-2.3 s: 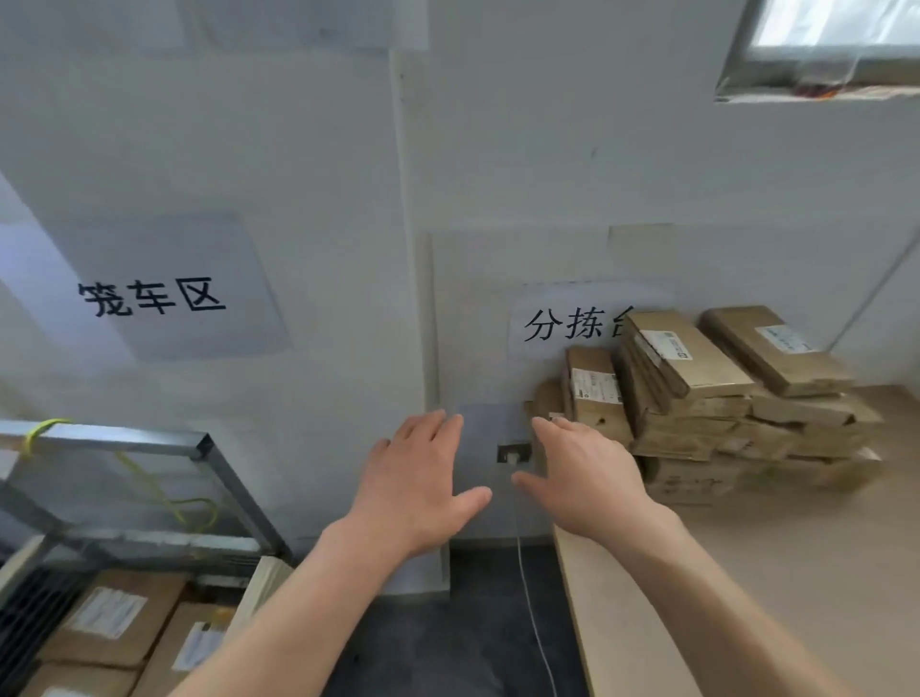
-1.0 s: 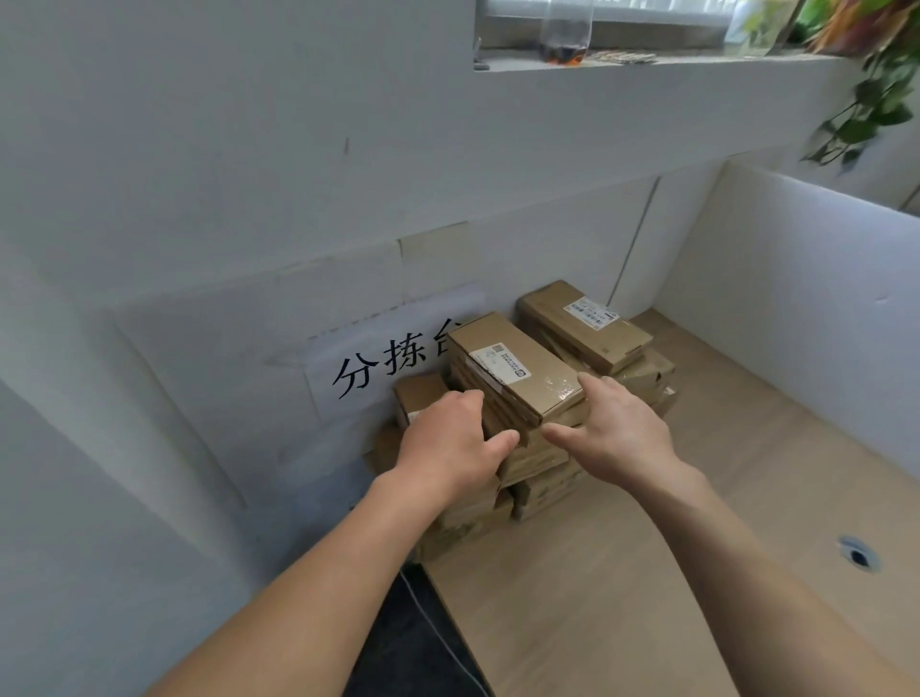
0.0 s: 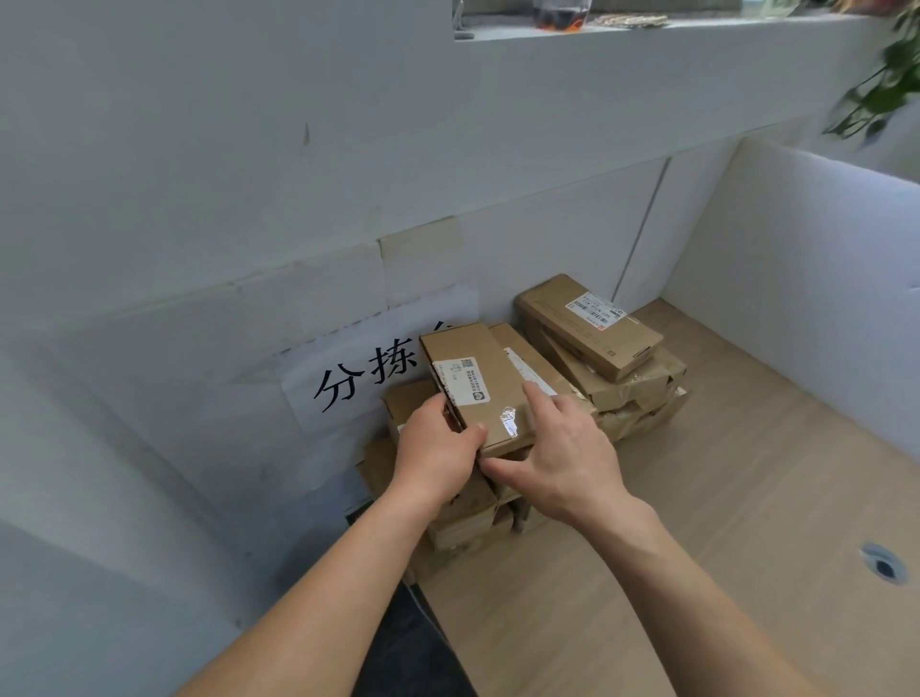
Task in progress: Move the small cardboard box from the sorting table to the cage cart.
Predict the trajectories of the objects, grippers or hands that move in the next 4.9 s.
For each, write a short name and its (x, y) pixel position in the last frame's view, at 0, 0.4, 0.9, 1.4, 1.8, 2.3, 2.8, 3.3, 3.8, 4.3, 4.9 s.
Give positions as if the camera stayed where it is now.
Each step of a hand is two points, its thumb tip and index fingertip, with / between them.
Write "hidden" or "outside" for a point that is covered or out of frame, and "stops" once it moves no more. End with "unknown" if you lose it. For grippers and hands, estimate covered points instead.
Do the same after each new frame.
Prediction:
slim cardboard box with small white label: (477, 385) (455, 387) (439, 402) (448, 417) (433, 417) (384, 436) (174, 644) hidden hidden hidden hidden
cardboard box with blue-cornered shipping label: (535, 372) (514, 379) (513, 387) (522, 405) (521, 419) (497, 418) (358, 574) hidden hidden hidden hidden
left hand: (480, 424)/(471, 393) (437, 430)/(432, 391) (412, 447)/(406, 402) (417, 464)/(408, 413) (391, 471)/(393, 417) (338, 525)/(323, 460) outside unknown
right hand: (480, 456)/(528, 376) (506, 443)/(538, 367) (504, 449)/(555, 378) (533, 439)/(562, 419) (553, 474)/(565, 430) (537, 494)/(552, 432) (453, 651)/(447, 538) outside unknown

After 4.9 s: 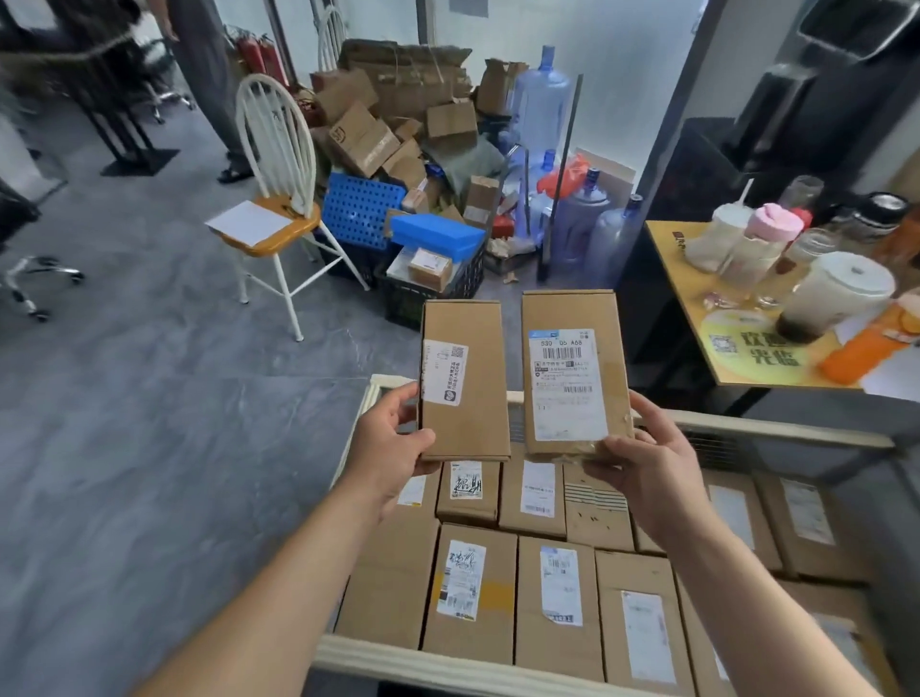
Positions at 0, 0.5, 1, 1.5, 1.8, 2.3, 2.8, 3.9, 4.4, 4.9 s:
slim cardboard box with small white label: (464, 379) (421, 440) (417, 474) (412, 470) (412, 466) (403, 441) (403, 441) hidden hidden hidden
cardboard box with blue-cornered shipping label: (575, 374) (471, 424) (468, 464) (456, 468) (452, 462) (464, 460) (464, 460) hidden hidden hidden
left hand: (430, 434)/(426, 383) (378, 466)/(377, 428) (391, 491)/(387, 461) (380, 487)/(382, 464) (385, 475)/(386, 452) (468, 400)/(460, 358) (817, 506)/(793, 412) unknown
right hand: (606, 442)/(615, 394) (497, 480)/(504, 443) (487, 505)/(496, 480) (473, 502)/(481, 480) (473, 490)/(487, 474) (530, 426)/(567, 396) outside unknown

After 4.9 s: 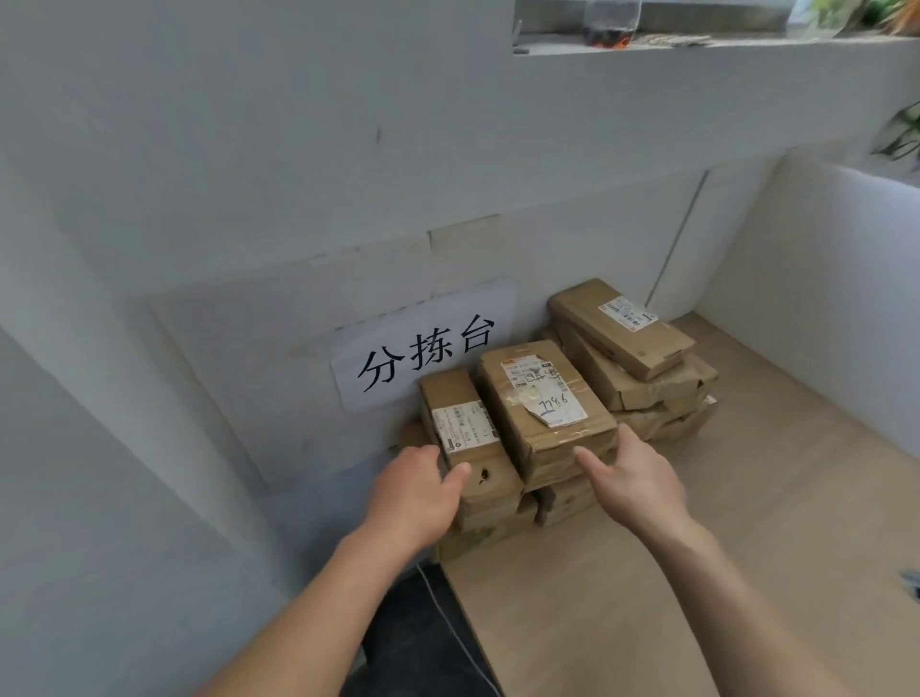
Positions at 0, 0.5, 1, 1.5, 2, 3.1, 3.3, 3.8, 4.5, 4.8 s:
narrow cardboard box with a hole: (469, 438) (469, 434) (468, 432) (464, 427) (414, 444) outside outside hidden hidden hidden
worn taped cardboard box with torn label: (545, 404) (541, 401) (535, 403) (549, 410) (532, 433) (412, 652) outside hidden hidden hidden
left hand: (463, 458)/(441, 451) (471, 434)/(455, 427) (470, 453)/(452, 439) (462, 466)/(437, 432) (401, 502)/(389, 458) outside outside unknown
right hand: (578, 443)/(607, 435) (576, 411)/(592, 427) (566, 420)/(570, 419) (580, 438)/(576, 439) (585, 487)/(564, 467) (509, 640)/(489, 626) outside/(435, 686) outside unknown

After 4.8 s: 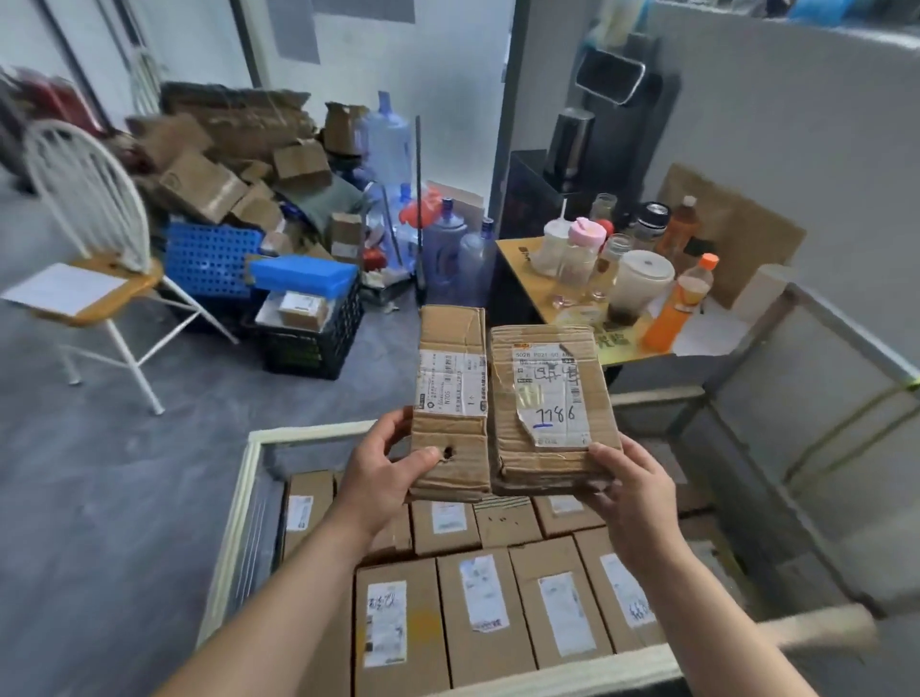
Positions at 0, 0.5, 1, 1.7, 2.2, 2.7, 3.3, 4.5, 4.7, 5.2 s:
narrow cardboard box with a hole: (450, 400) (400, 481) (421, 499) (426, 496) (437, 459) (437, 459) hidden hidden hidden hidden
worn taped cardboard box with torn label: (553, 407) (470, 451) (470, 474) (468, 473) (481, 447) (481, 447) hidden hidden hidden hidden
left hand: (443, 448)/(435, 413) (404, 521)/(387, 500) (424, 522)/(405, 511) (415, 523)/(405, 498) (466, 468)/(449, 438) (663, 429)/(644, 371) outside unknown
right hand: (593, 450)/(589, 430) (505, 490)/(499, 483) (501, 508)/(502, 500) (495, 513)/(505, 491) (539, 469)/(557, 450) (738, 451)/(782, 426) outside unknown

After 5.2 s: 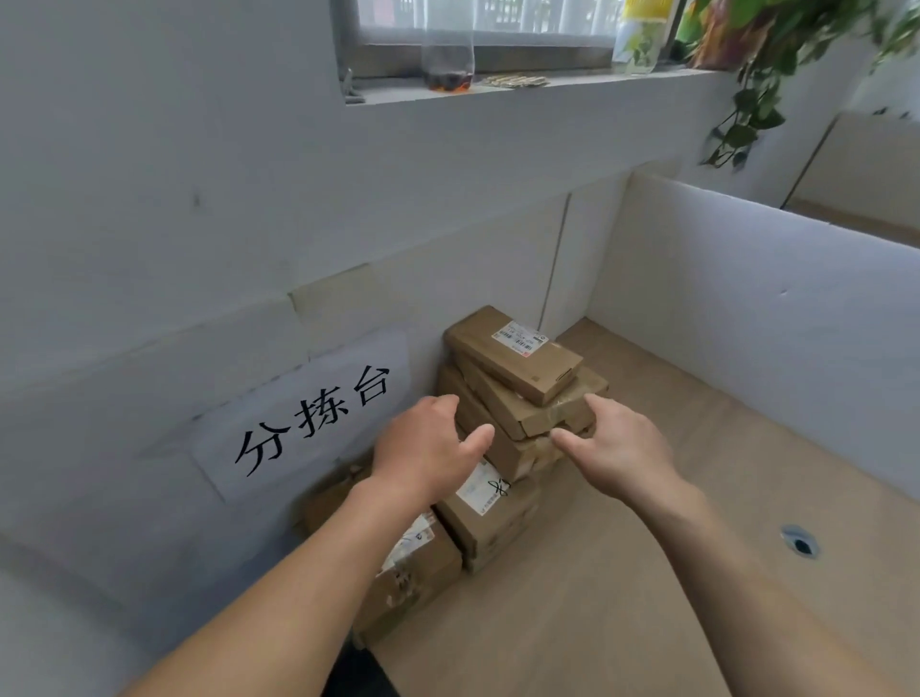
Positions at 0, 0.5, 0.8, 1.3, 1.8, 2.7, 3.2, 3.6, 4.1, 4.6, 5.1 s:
flat cardboard box with orange-marked barcode label: (513, 352) (514, 352) (511, 357) (506, 370) (471, 371) (473, 495) outside outside hidden hidden hidden
wide cardboard box with label marked 7786: (529, 404) (529, 404) (529, 404) (495, 423) (453, 439) (338, 557) outside hidden hidden hidden hidden
left hand: (489, 421)/(455, 407) (507, 397)/(484, 412) (504, 400)/(488, 417) (485, 420)/(471, 388) (450, 438)/(429, 385) (299, 669)/(232, 581) outside unknown
right hand: (552, 424)/(581, 410) (553, 356)/(573, 360) (551, 362)/(561, 363) (537, 389)/(547, 397) (516, 405)/(534, 390) (523, 547)/(542, 477) outside/(397, 662) outside unknown

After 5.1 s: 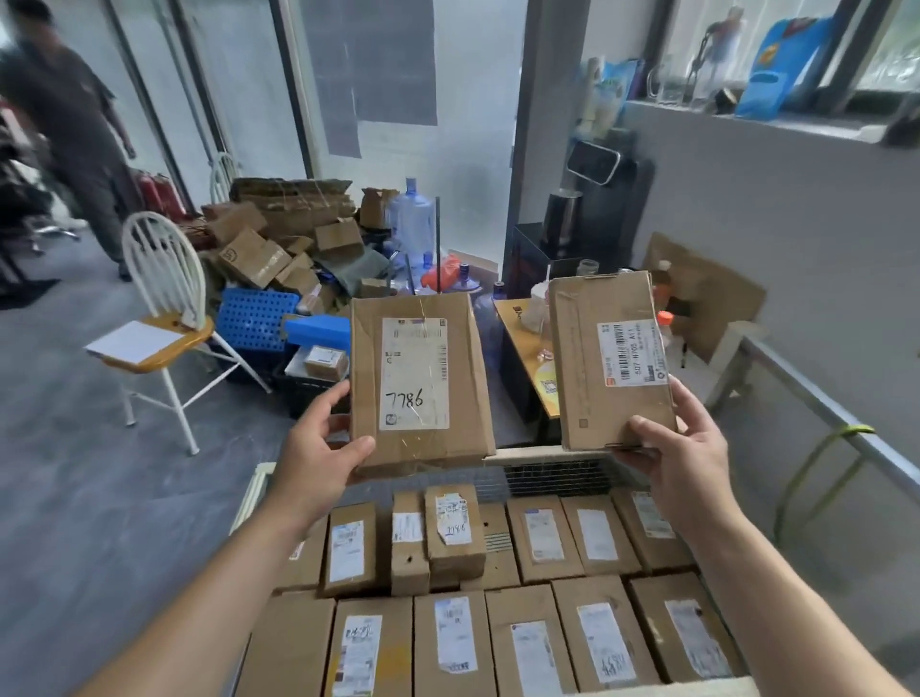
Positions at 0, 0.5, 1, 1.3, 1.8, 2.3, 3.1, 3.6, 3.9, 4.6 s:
flat cardboard box with orange-marked barcode label: (611, 361) (524, 376) (382, 451) (366, 552) (361, 626) (360, 648) (359, 656) (359, 656) (359, 656) hidden
wide cardboard box with label marked 7786: (420, 384) (357, 414) (289, 483) (302, 577) (305, 670) (300, 685) (300, 687) (300, 687) (300, 687) hidden
left hand: (369, 441)/(348, 381) (302, 481)/(279, 423) (201, 535)/(188, 482) (220, 614)/(218, 564) (248, 685)/(243, 639) (252, 688)/(245, 659) (263, 620)/(263, 595) (350, 510)/(346, 463) (463, 478)/(452, 415) outside
right hand: (632, 422)/(654, 373) (546, 428)/(562, 382) (405, 497)/(416, 454) (389, 594)/(396, 553) (382, 661)/(388, 625) (384, 670)/(392, 669) (381, 623)/(402, 615) (422, 517)/(460, 495) (526, 491)/(562, 465) outside

